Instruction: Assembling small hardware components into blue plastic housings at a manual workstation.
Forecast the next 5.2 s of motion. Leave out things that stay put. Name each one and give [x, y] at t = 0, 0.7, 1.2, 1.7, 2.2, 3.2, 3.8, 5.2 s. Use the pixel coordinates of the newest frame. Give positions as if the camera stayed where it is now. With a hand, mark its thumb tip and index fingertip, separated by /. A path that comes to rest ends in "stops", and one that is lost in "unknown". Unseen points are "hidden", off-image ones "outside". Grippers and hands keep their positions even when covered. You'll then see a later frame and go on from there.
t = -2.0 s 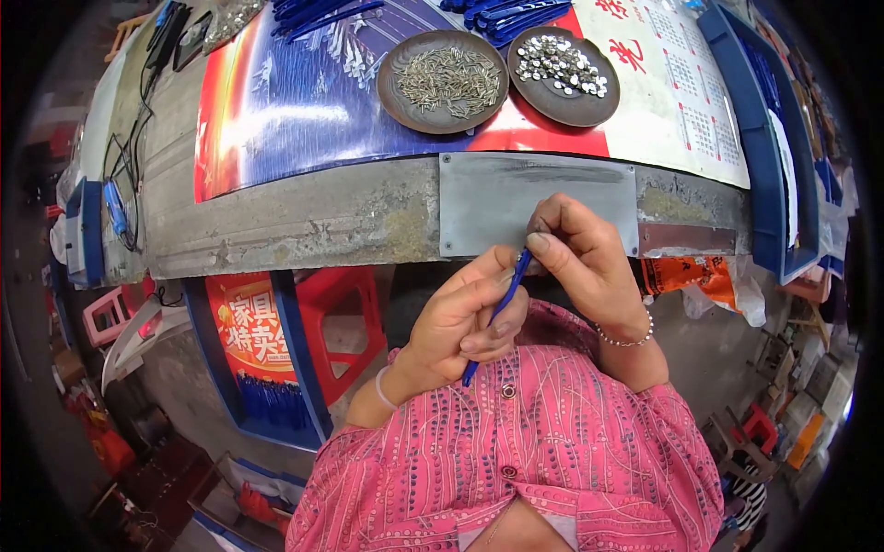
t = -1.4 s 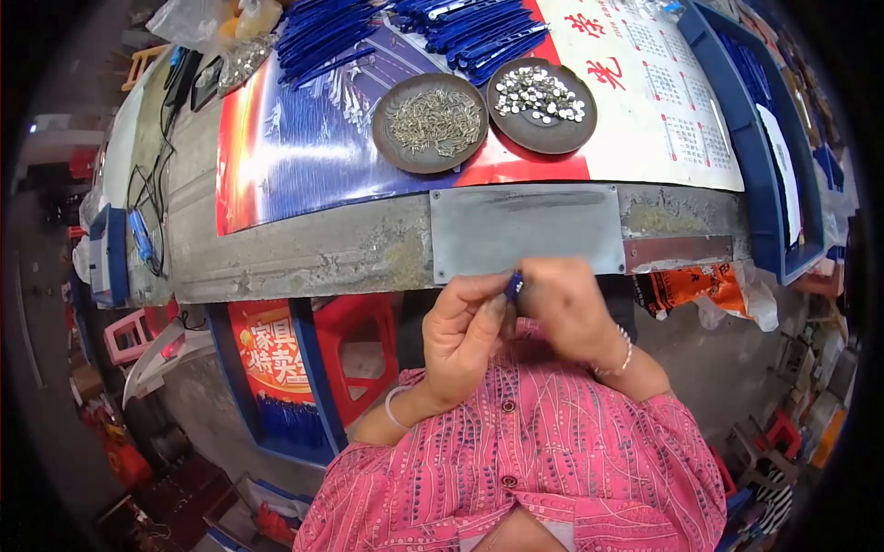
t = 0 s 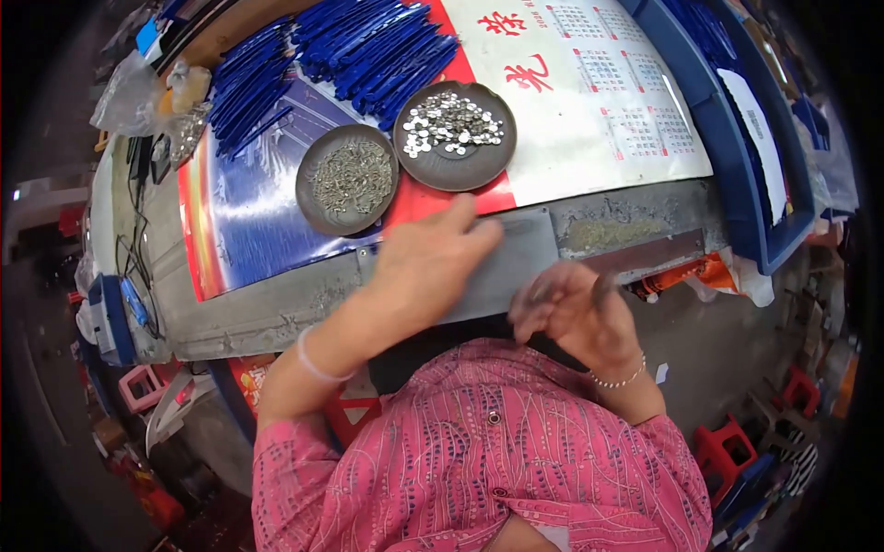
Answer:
long blue plastic housing: hidden [489, 317] [468, 319] [457, 325] [460, 325] [401, 350] [308, 445] hidden
left hand: [463, 253]/[487, 232] [474, 340]/[472, 307] [469, 338]/[460, 310] [457, 344]/[445, 321] [453, 346]/[446, 329] [391, 363]/[381, 347] [312, 447]/[309, 444] [275, 128]/[267, 126]
right hand: [593, 286]/[539, 307] [471, 325]/[491, 307] [467, 322]/[483, 300] [471, 326]/[471, 304] [462, 331]/[468, 317] [455, 320]/[440, 313] [418, 263]/[331, 318] [528, 287]/[529, 285]

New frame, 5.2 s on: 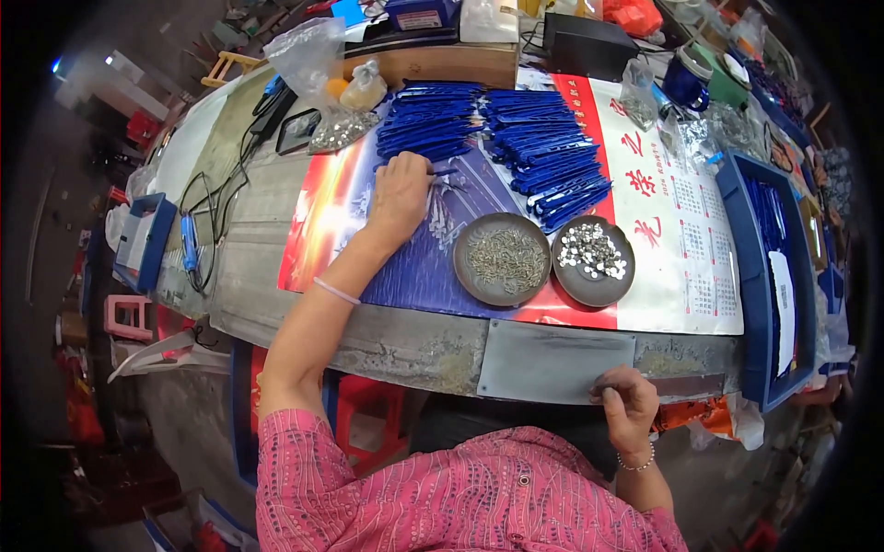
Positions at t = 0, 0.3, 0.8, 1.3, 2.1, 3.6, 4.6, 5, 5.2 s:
long blue plastic housing: [425, 174] [394, 215] [425, 386] [430, 392] [511, 396] [470, 389] [510, 408] stops
left hand: [431, 176]/[425, 170] [390, 229]/[390, 214] [429, 400]/[433, 387] [435, 402]/[440, 385] [502, 406]/[506, 387] [475, 399]/[479, 376] [490, 491]/[499, 454] outside/[541, 532] [478, 551]/[482, 513]
right hand: [605, 389]/[605, 387] [580, 377]/[580, 371] [477, 188]/[476, 179] [494, 248]/[499, 233] [546, 376]/[549, 374] [522, 272]/[526, 257] [560, 380]/[563, 374] [569, 387]/[575, 386] [558, 392]/[564, 387]

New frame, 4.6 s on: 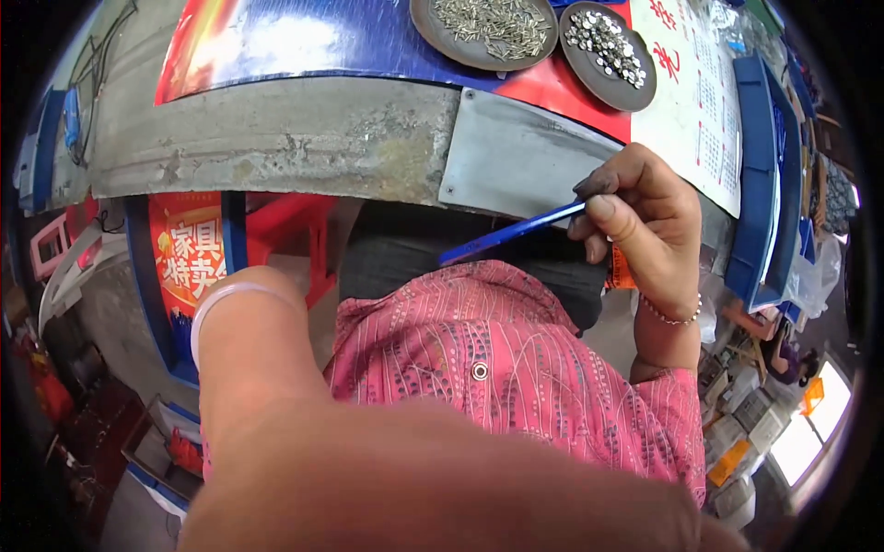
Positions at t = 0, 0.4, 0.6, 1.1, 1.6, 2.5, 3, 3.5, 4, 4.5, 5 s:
long blue plastic housing: [511, 232] [516, 245] [508, 246] [542, 215] [479, 132] [449, 147] [476, 191] [550, 256] [558, 268] [549, 229] [540, 196]
small metal pin: hidden hidden hidden hidden hidden hidden [528, 30] [590, 246] hidden hidden hidden
left hand: [550, 428]/[603, 349] [579, 515]/[620, 483] [501, 513]/[523, 466] [486, 295]/[498, 184] [474, 154]/[480, 108] [443, 167]/[451, 145] [465, 203]/[470, 178] [530, 256]/[541, 235] [519, 269]/[539, 249] [506, 235]/[528, 217] [522, 205]/[548, 183]
right hand: [589, 198]/[591, 189] [594, 212]/[600, 213] [579, 217]/[584, 212] [572, 204]/[581, 203] [546, 65]/[542, 59] [531, 14]/[542, 5] [542, 38]/[538, 32] [594, 234]/[588, 202] [574, 260]/[576, 233] [550, 267]/[548, 236] [613, 123]/[621, 90]

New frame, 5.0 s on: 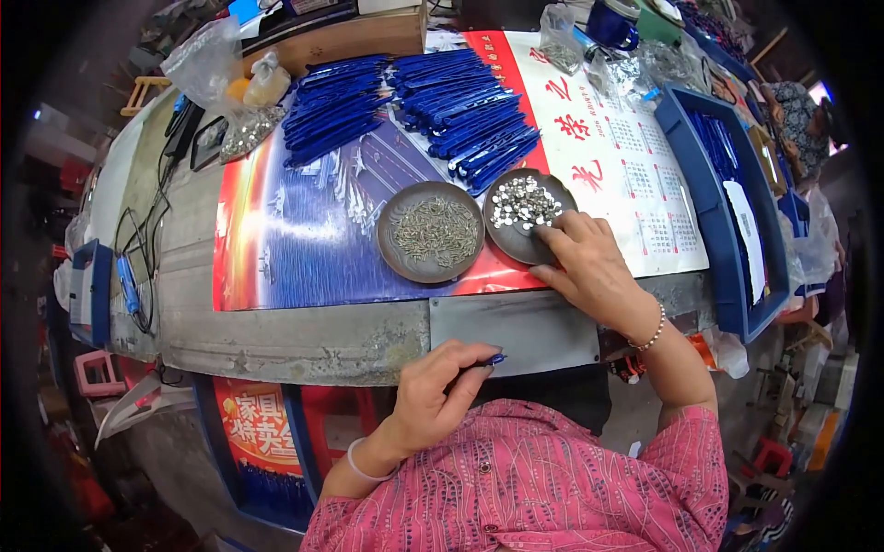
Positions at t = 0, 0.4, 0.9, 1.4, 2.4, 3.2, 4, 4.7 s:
long blue plastic housing: [490, 360] [481, 349] [496, 342] [501, 345] [509, 361] [512, 362] [484, 376] [524, 375]
left hand: [481, 369]/[492, 351] [474, 366]/[481, 343] [489, 361]/[497, 329] [496, 371]/[499, 338] [504, 377]/[502, 360] [506, 386]/[508, 363] [481, 399]/[472, 383] [510, 398]/[507, 377]
right hand: [548, 267]/[545, 236] [547, 272]/[555, 259] [513, 360]/[518, 353] [508, 359]/[520, 346] [512, 364]/[522, 351] [508, 357]/[528, 346] [521, 349]/[574, 288] [542, 363]/[557, 374]

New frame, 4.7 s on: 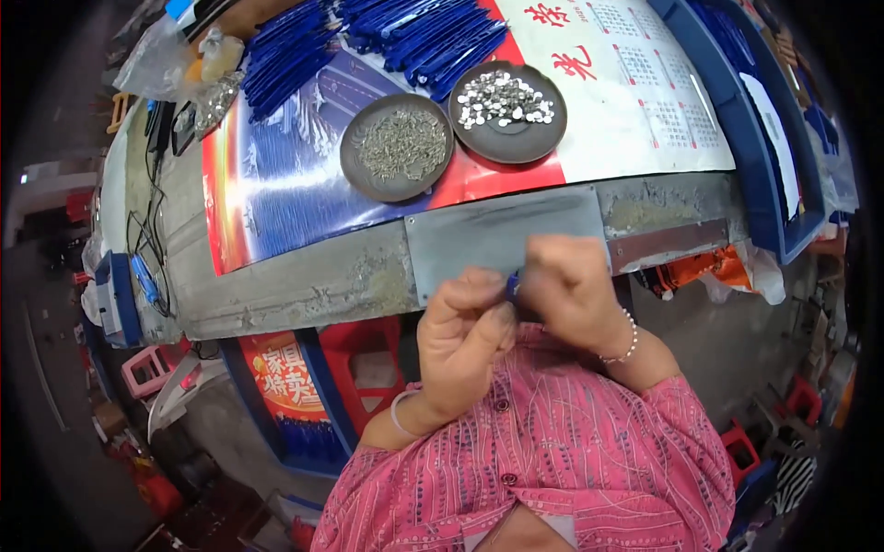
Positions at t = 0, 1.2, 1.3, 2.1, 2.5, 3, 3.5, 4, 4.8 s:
long blue plastic housing: [512, 287] [443, 221] [451, 218] [532, 233] [483, 266] [503, 319] [501, 328] [496, 308] [487, 314]
left hand: [500, 315]/[492, 291] [476, 230]/[503, 211] [486, 228]/[511, 209] [515, 262]/[515, 224] [478, 289]/[467, 258] [501, 278]/[519, 265] [504, 285]/[523, 278] [496, 271]/[511, 257] [481, 274]/[497, 255]
right hand: [529, 272]/[556, 286] [613, 252]/[623, 241] [611, 251]/[622, 240] [534, 248]/[544, 228] [503, 255]/[504, 245] [536, 237]/[539, 243] [535, 256]/[545, 252] [531, 229]/[538, 240] [520, 235]/[520, 244]

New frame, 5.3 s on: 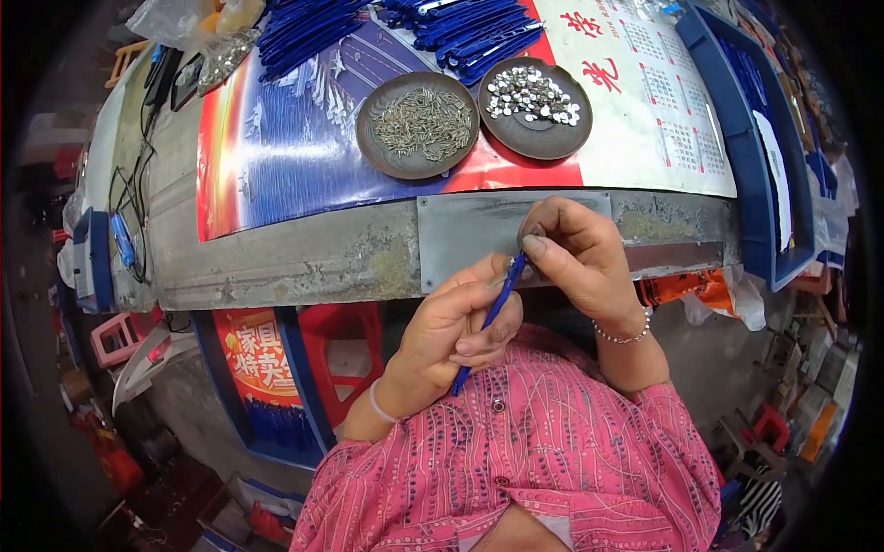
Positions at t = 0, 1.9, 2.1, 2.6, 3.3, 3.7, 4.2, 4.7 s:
long blue plastic housing: [490, 320] [495, 208] [452, 210] [471, 213] [496, 273] [515, 281] [538, 290] [508, 278]
left hand: [496, 276]/[519, 264] [539, 221]/[556, 208] [478, 226]/[505, 212] [509, 221]/[527, 208] [485, 298]/[485, 270] [487, 299]/[482, 293] [519, 313]/[519, 289] [500, 310]/[497, 277]
right hand: [530, 245]/[536, 247] [625, 259]/[621, 261] [623, 262]/[624, 264] [623, 268]/[623, 270] [499, 282]/[516, 269] [504, 286]/[525, 282] [538, 252]/[541, 237] [507, 282]/[519, 273]

